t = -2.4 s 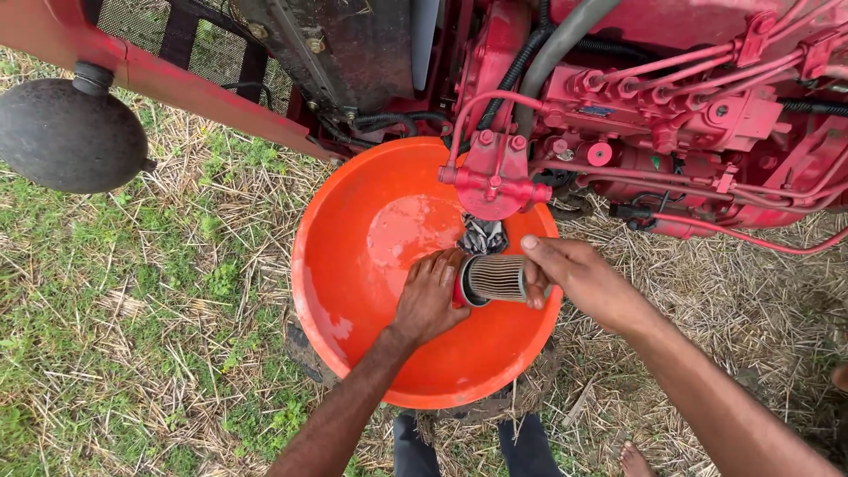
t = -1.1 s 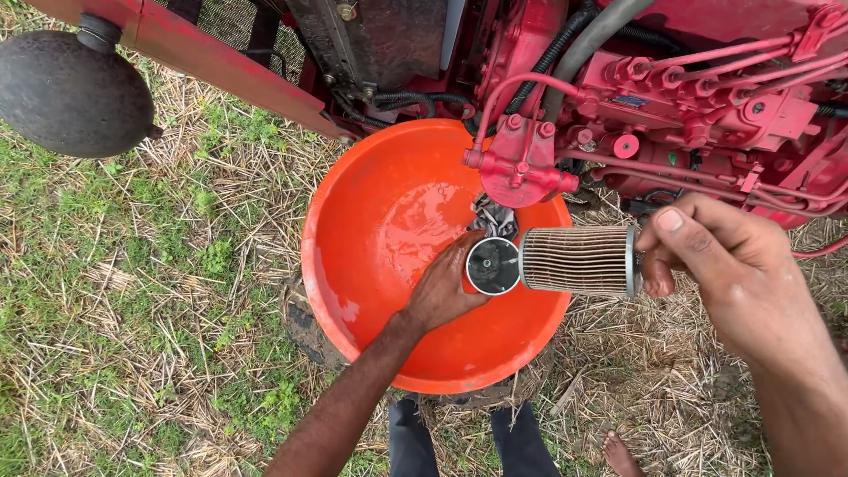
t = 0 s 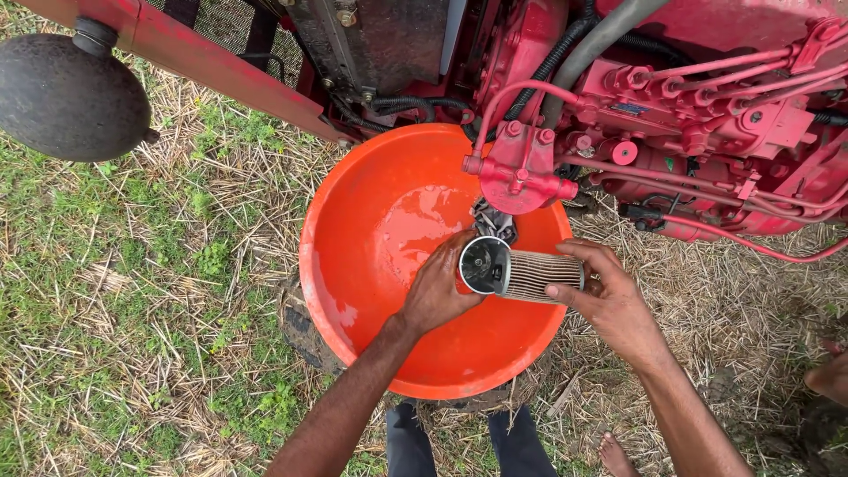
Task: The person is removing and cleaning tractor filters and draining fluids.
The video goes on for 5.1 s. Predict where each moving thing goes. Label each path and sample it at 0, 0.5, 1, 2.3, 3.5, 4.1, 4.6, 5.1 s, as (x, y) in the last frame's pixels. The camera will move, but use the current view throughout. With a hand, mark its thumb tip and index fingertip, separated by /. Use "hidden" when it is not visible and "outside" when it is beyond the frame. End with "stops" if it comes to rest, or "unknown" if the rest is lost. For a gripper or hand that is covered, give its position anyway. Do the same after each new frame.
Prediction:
pleated cylindrical filter element: (543, 277) (535, 288) (326, 225) (169, 269) stops
red filter housing cup: (484, 266) (486, 263) (501, 271) (540, 266) (545, 279) (538, 303) (526, 289) (531, 303)
left hand: (483, 294)/(472, 233) (485, 294)/(471, 231) (492, 294)/(485, 253) (460, 262)/(471, 245) (473, 263)/(471, 277) (472, 266)/(478, 272) (466, 269)/(476, 269) (486, 321)/(486, 315)
right hand: (549, 291)/(557, 249) (536, 322)/(542, 265) (348, 245)/(343, 222) (556, 304)/(540, 228) (555, 329)/(536, 240) (543, 346)/(523, 280) (541, 339)/(517, 253) (504, 333)/(532, 266)

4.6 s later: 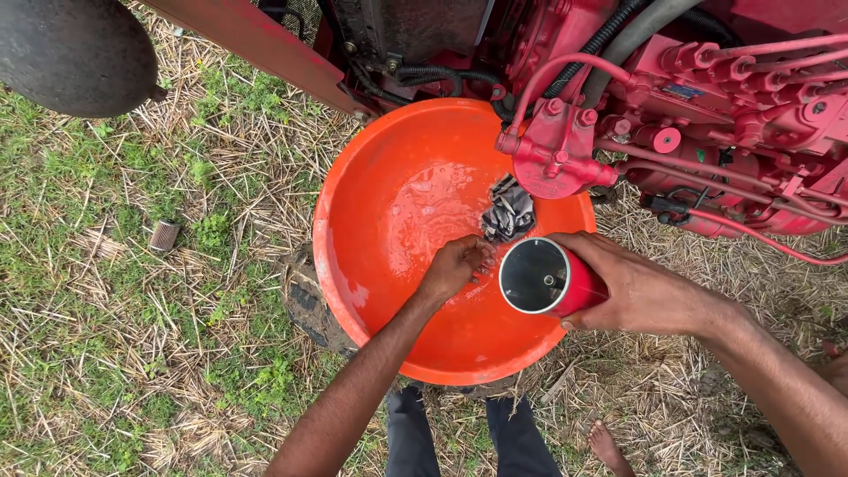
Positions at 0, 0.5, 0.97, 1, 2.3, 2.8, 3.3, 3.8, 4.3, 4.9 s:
red filter housing cup: (551, 277) (553, 291) (558, 271) (558, 262) (516, 267) (505, 263) (508, 262) (507, 261) (519, 252) (494, 271)
left hand: (480, 253)/(490, 254) (497, 307)/(497, 301) (495, 321)/(502, 319) (492, 315)/(498, 317) (452, 232)/(471, 233) (462, 236)/(477, 243) (457, 236)/(481, 253) (442, 234)/(461, 235) (435, 235)/(450, 234) (438, 235)/(454, 236)
right hand: (565, 329)/(543, 239) (522, 321)/(558, 253) (519, 297)/(554, 257) (511, 301)/(550, 258) (512, 305)/(541, 236) (500, 292)/(528, 231) (489, 299)/(516, 231) (495, 280)/(531, 221) (490, 291)/(527, 230) (486, 296)/(522, 232)

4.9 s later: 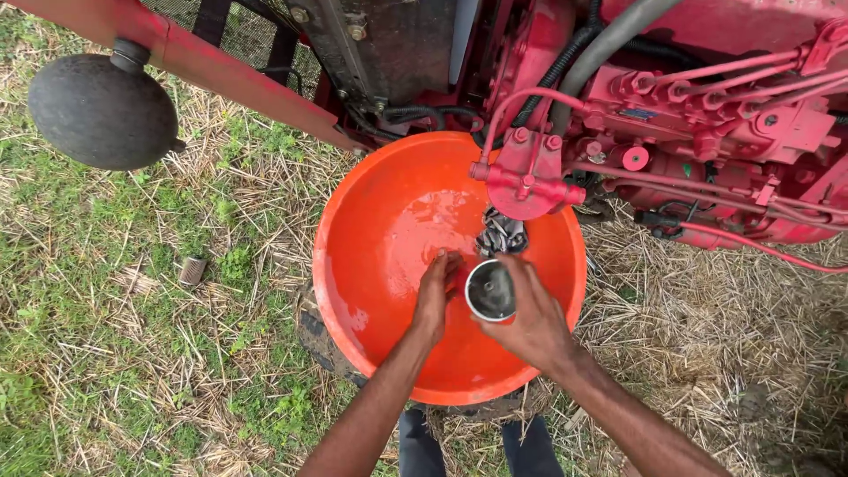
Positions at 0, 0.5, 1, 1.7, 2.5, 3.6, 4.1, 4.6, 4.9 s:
red filter housing cup: (489, 288) (499, 278) (474, 303) (294, 260) (326, 208) (500, 299) (485, 270) (496, 268) (503, 307)
orange plastic basin: (449, 268) (449, 268) (449, 268) (449, 268) (449, 268) (449, 268) (449, 268) (455, 274) (478, 327)
crumpled grey patterned rag: (502, 233) (502, 233) (502, 233) (502, 233) (502, 233) (502, 233) (502, 233) (519, 243) (532, 270)
left hand: (440, 257)/(458, 258) (452, 258)/(473, 261) (454, 253)/(480, 261) (485, 257)/(501, 262) (471, 266)/(486, 266) (467, 260)/(484, 262) (474, 268)/(463, 245) (484, 279)/(464, 251) (477, 307)/(465, 279)
right hand: (483, 313)/(513, 249) (483, 314)/(520, 247) (460, 327)/(479, 260) (301, 235)/(296, 241) (335, 178)/(321, 190) (480, 323)/(518, 263) (477, 281)/(501, 245) (558, 329)/(554, 308) (604, 366)/(596, 340)

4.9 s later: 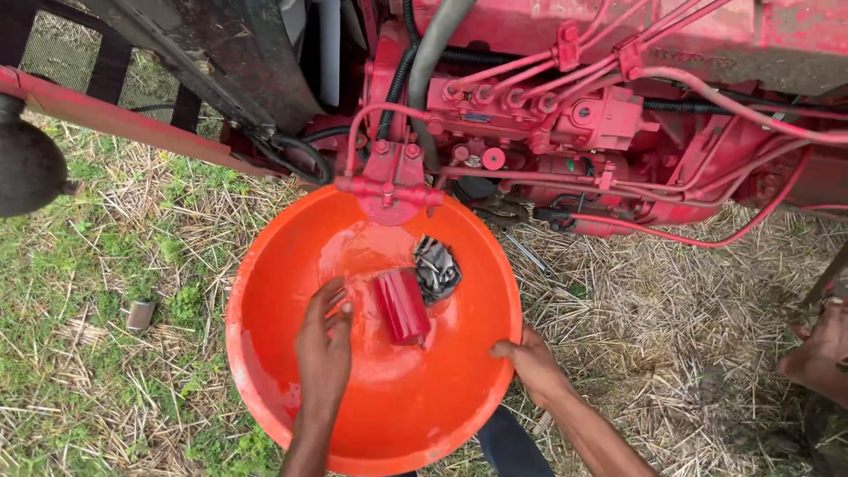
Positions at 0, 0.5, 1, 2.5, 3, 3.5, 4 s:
red filter housing cup: (401, 306) (562, 378) (630, 368) hidden (502, 272) (508, 272) (499, 270)
orange plastic basin: (374, 327) (530, 376) (616, 367) hidden (497, 274) (503, 273) (496, 270)
crumpled grey patterned rag: (435, 269) (566, 324) (633, 318) hidden (479, 237) (488, 236) (480, 236)
left hand: (347, 306)/(338, 281) (422, 452)/(393, 420) (553, 426)/(550, 410) unknown
right hand: (496, 351)/(491, 327) (643, 423)/(637, 401) (695, 387)/(689, 380) (512, 147)/(510, 144) (520, 160)/(518, 156) (506, 205)/(509, 190) (478, 198)/(461, 190)

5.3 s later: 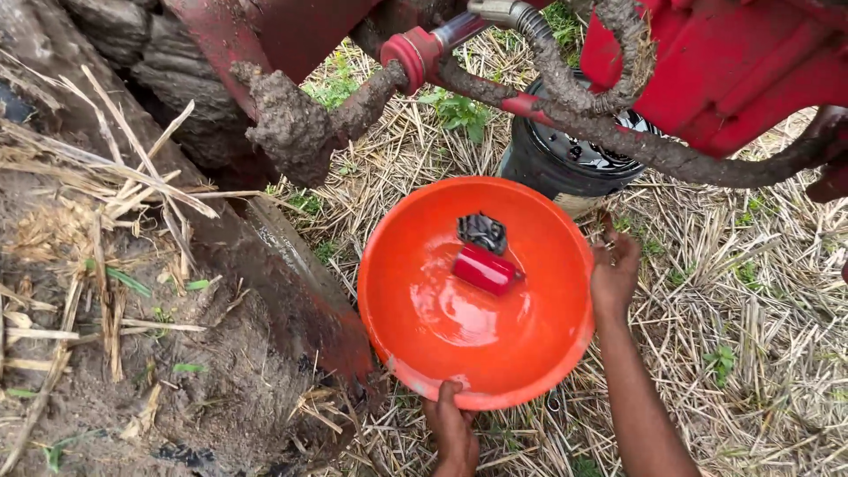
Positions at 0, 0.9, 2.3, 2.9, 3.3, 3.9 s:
red filter housing cup: (485, 270) (452, 264) (452, 264) (452, 264) (452, 264) (445, 247)
orange plastic basin: (477, 291) (456, 267) (456, 267) (456, 267) (456, 267) (461, 231)
crumpled grey patterned rag: (482, 233) (457, 214) (457, 214) (457, 214) (457, 214) (461, 188)
black oil bucket: (572, 152) (572, 152) (602, 152) (597, 139) (594, 144) (597, 160)
left hand: (454, 384)/(447, 372) (481, 367)/(502, 383) (574, 139)/(563, 127) (573, 138)/(561, 118) (560, 141)/(559, 128) (525, 192)/(518, 178)
right hand: (601, 245)/(620, 230) (641, 183)/(632, 189) (638, 178)/(631, 174) (631, 150)/(611, 156) (553, 302)/(550, 305) (491, 308)/(483, 307)

